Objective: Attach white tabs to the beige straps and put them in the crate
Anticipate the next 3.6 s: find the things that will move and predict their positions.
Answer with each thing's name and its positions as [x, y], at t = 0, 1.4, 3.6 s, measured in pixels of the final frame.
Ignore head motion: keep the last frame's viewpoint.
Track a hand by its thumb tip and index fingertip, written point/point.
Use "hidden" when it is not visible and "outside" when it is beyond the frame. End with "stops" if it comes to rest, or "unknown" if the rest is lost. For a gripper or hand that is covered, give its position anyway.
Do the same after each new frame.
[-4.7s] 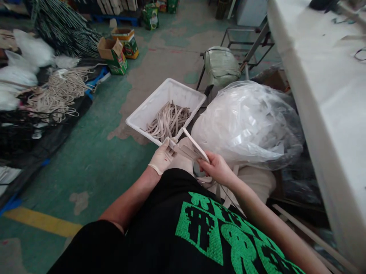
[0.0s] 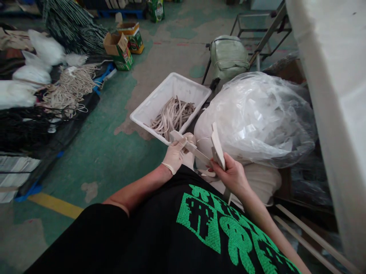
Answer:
bundle of beige straps: [216, 152] [207, 154] [250, 140]
left hand: [190, 138]/[189, 138] [201, 149]/[202, 150] unknown
right hand: [209, 161]/[211, 163] [205, 160]/[204, 159] [237, 139]/[237, 142]

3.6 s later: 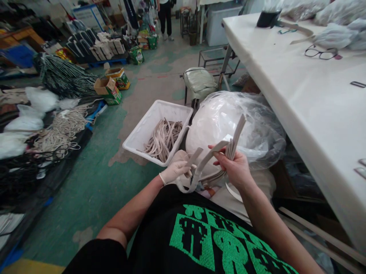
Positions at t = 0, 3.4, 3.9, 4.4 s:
bundle of beige straps: [224, 151] [261, 257] [245, 209] [234, 178]

